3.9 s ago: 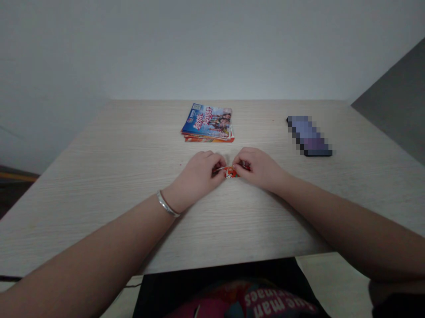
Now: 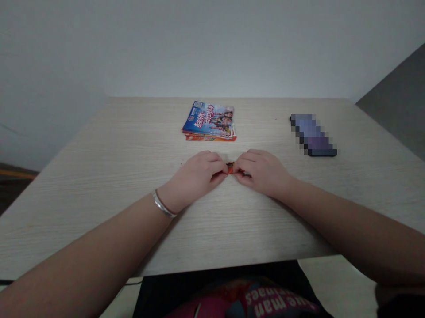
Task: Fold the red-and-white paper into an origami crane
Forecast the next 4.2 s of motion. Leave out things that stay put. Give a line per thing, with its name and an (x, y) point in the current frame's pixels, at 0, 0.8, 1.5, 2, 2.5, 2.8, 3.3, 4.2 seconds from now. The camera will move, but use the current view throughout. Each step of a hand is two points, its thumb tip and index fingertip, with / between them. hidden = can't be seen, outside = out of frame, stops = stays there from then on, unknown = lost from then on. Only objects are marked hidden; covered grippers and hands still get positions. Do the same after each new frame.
red-and-white folded paper: (230, 169) (230, 166) (229, 166) (230, 166) (231, 166) (232, 164) (234, 164) (234, 159)
left hand: (226, 175)/(226, 175) (226, 171)/(224, 176) (224, 171)/(222, 174) (224, 171)/(225, 173) (225, 174)/(226, 174) (223, 172)/(227, 170) (224, 177)/(227, 171) (227, 176)/(230, 167)
right hand: (234, 172)/(235, 174) (231, 170)/(233, 170) (235, 169)/(235, 172) (234, 169)/(235, 171) (236, 170)/(238, 173) (237, 170)/(239, 172) (241, 170)/(240, 171) (245, 164)/(238, 166)

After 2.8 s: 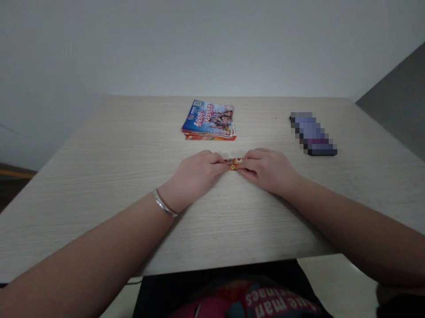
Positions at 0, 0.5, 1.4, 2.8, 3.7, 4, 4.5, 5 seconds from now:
left hand: (223, 171)/(227, 169) (225, 176)/(228, 170) (228, 175)/(231, 166) (228, 166)/(229, 158) (225, 163)/(226, 165) (227, 167)/(226, 167) (227, 167)/(225, 164) (225, 168)/(223, 171)
right hand: (238, 169)/(240, 171) (242, 169)/(241, 170) (246, 163)/(239, 165) (237, 166)/(235, 164) (234, 163)/(233, 164) (234, 162)/(235, 167) (233, 166)/(230, 163) (230, 167)/(231, 168)

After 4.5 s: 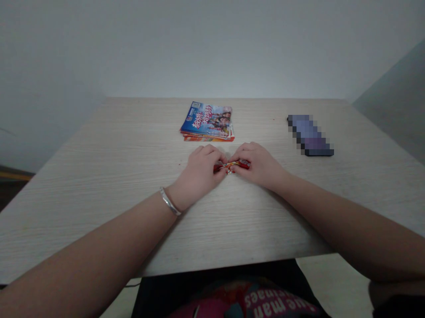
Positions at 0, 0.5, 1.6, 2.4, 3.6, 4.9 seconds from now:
red-and-white folded paper: (230, 165) (229, 168) (228, 151) (229, 163) (229, 168) (230, 169)
left hand: (226, 168)/(224, 165) (224, 169)/(222, 172) (230, 158)/(224, 162) (228, 166)/(221, 161) (226, 172)/(225, 174) (226, 173)/(223, 175)
right hand: (232, 167)/(229, 164) (230, 168)/(230, 169) (227, 169)/(235, 158) (235, 165)/(232, 163) (232, 172)/(234, 173) (231, 171)/(233, 170)

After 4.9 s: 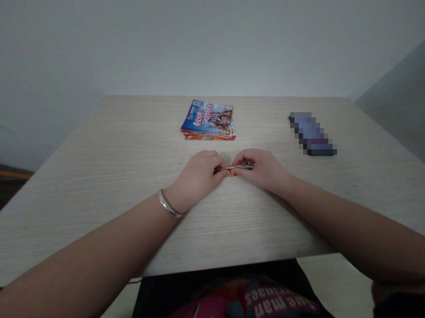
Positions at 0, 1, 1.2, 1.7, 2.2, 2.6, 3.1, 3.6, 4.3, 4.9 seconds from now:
red-and-white folded paper: (232, 169) (231, 167) (231, 166) (230, 166) (231, 167) (231, 164) (231, 164) (233, 160) (231, 165) (229, 167)
left hand: (228, 172)/(224, 174) (219, 168)/(217, 173) (218, 169)/(217, 173) (219, 168)/(217, 170) (230, 171)/(227, 170) (223, 167)/(224, 169) (223, 167)/(224, 168) (229, 161)/(229, 162) (234, 170)/(232, 165) (223, 169)/(228, 166)
right hand: (232, 170)/(234, 169) (243, 167)/(241, 168) (241, 167)/(241, 169) (249, 159)/(246, 159) (235, 167)/(235, 169) (232, 168)/(233, 167) (232, 170)/(233, 167) (231, 167)/(232, 161) (232, 169)/(240, 155) (236, 167)/(243, 167)

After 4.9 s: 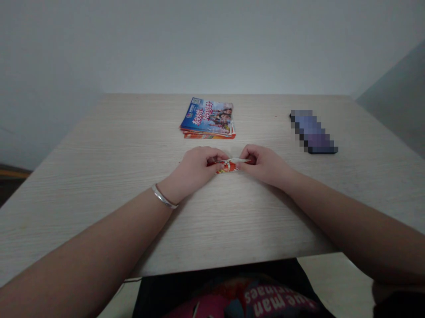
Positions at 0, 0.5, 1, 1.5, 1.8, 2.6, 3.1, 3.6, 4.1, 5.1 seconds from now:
red-and-white folded paper: (229, 164) (231, 165) (231, 162) (230, 157) (230, 156) (230, 157) (233, 161) (234, 160) (236, 161) (233, 163)
left hand: (223, 166)/(228, 164) (225, 166)/(226, 166) (223, 177)/(230, 165) (223, 178)/(231, 159) (227, 180)/(232, 160) (228, 184)/(230, 161) (228, 181)/(236, 165) (227, 176)/(231, 164) (229, 171)/(232, 164) (233, 176)/(229, 166)
right hand: (237, 165)/(243, 164) (242, 165)/(240, 158) (241, 167)/(237, 167) (251, 161)/(242, 164) (259, 157)/(250, 161) (250, 162)/(236, 161) (246, 164)/(238, 165) (239, 164)/(237, 161) (238, 161)/(235, 150) (236, 166)/(233, 144)

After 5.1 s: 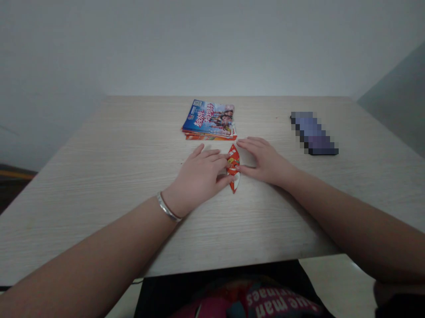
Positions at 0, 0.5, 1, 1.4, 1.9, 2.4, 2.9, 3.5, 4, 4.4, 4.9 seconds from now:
left hand: (233, 178)/(230, 169) (231, 177)/(233, 174) (218, 167)/(223, 164) (226, 177)/(230, 168) (229, 183)/(231, 172) (231, 171)/(227, 172) (230, 170)/(227, 173) (227, 169)/(223, 172) (228, 171)/(224, 170) (226, 170)/(223, 164) (227, 171)/(228, 158)
right hand: (236, 169)/(233, 146) (237, 170)/(237, 148) (247, 167)/(236, 168) (238, 176)/(233, 172) (241, 176)/(240, 177) (242, 167)/(242, 172) (235, 171)/(239, 174) (233, 168)/(239, 168) (233, 167)/(236, 167) (233, 166)/(235, 163) (233, 166)/(234, 158)

